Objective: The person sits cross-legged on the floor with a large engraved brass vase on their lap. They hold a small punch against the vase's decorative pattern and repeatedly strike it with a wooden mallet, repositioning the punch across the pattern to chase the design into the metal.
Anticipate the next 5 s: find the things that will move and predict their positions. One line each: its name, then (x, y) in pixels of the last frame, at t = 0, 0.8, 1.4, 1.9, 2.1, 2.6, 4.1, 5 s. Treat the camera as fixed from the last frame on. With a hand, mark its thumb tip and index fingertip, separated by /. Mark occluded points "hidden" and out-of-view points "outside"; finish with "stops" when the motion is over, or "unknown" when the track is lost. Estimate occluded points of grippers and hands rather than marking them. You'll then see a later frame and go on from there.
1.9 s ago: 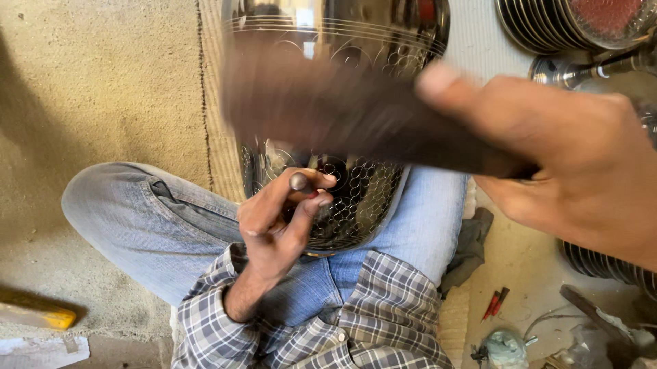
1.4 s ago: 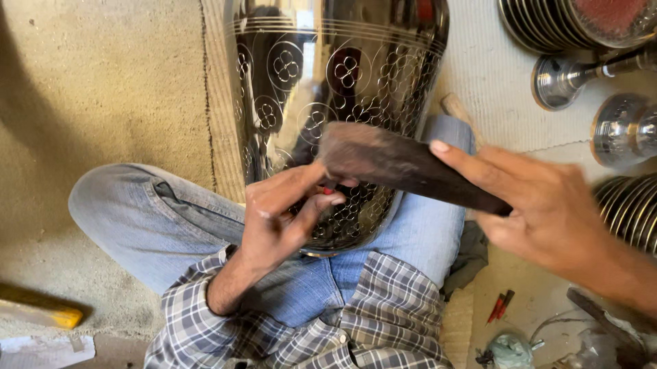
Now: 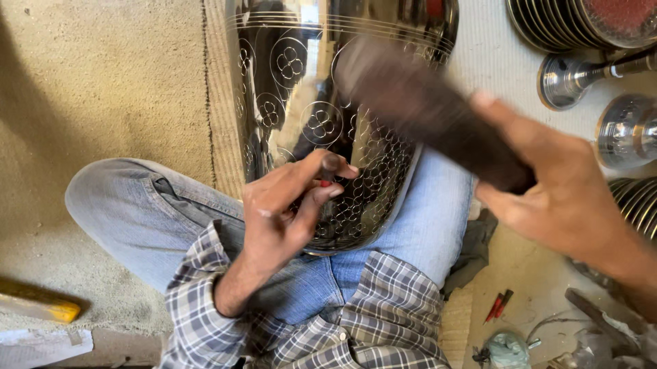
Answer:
dark wooden mallet: (433, 115) (318, 140) (401, 143) (460, 187) (572, 232) (489, 165) (432, 176) (472, 237)
small metal punch with red band: (327, 176) (293, 191) (335, 181) (370, 187) (381, 203) (362, 183) (360, 186) (388, 209)
left hand: (333, 184)/(336, 156) (306, 187)/(263, 178) (333, 187)/(338, 171) (349, 182)/(389, 176) (343, 192)/(402, 194) (338, 183)/(375, 166) (352, 190)/(377, 168) (359, 202)/(416, 206)
right hand: (477, 182)/(472, 99) (448, 146)/(327, 89) (488, 196)/(437, 129) (471, 219)/(496, 175) (475, 233)/(509, 217) (466, 211)/(502, 161) (481, 211)/(506, 154) (446, 245)/(480, 227)

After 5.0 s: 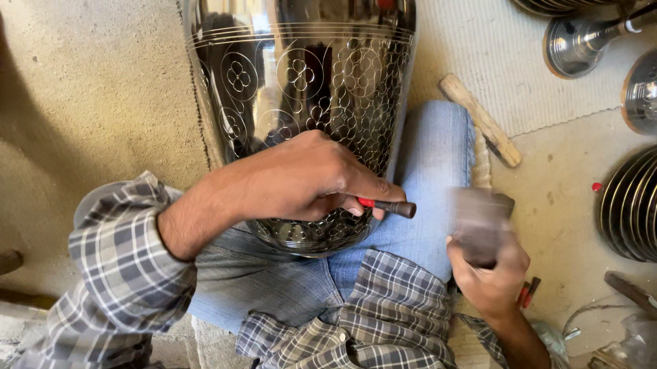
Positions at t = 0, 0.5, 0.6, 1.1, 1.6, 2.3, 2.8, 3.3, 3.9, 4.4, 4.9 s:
dark wooden mallet: (479, 225) (549, 154) (422, 173) (355, 102) (375, 115) (439, 183) (446, 203) (443, 203) (541, 201) (550, 232) (476, 131)
small metal punch with red band: (378, 205) (357, 182) (344, 179) (285, 184) (313, 172) (359, 186) (373, 186) (373, 194) (379, 199) (280, 179) (293, 179)
left hand: (349, 201)/(404, 200) (327, 180)/(363, 169) (335, 180)/(354, 165) (305, 183)/(264, 170) (324, 176)/(316, 152) (344, 192)/(370, 171) (354, 196)/(386, 183) (346, 195)/(390, 182) (343, 192)/(398, 188) (295, 184)/(279, 155) (310, 179)/(271, 161)
right hand: (455, 236)/(486, 215) (465, 207)/(486, 185) (463, 204)/(477, 167) (478, 127)/(431, 82) (495, 155)/(424, 85) (470, 221)/(492, 166) (449, 242)/(482, 199) (460, 235)/(494, 197) (460, 230)/(509, 201) (440, 226)/(457, 222) (449, 207)/(499, 157)

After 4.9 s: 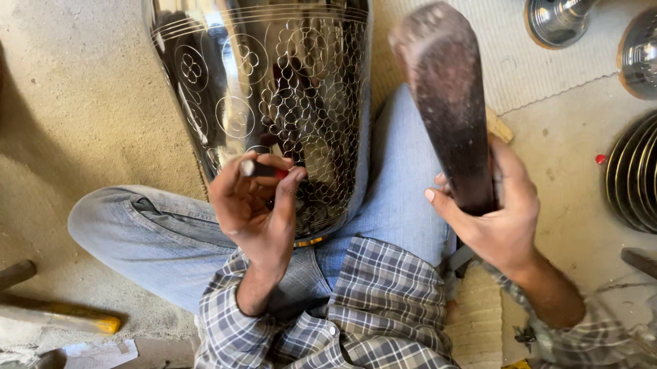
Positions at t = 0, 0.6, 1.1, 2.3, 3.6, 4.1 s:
dark wooden mallet: (452, 108) (336, 142) (413, 104) (317, 126) (343, 132) (379, 154)
small metal punch with red band: (271, 171) (298, 162) (320, 154) (286, 178) (289, 178) (305, 181)
left hand: (290, 171)/(246, 154) (292, 172)/(265, 160) (325, 164)/(319, 131) (296, 177)/(271, 158) (303, 178)/(276, 153) (313, 180)/(306, 158)
right hand: (434, 189)/(476, 131) (433, 153)/(351, 121) (466, 171)/(456, 102) (454, 148)/(373, 122) (469, 163)/(380, 127) (462, 174)/(415, 126)

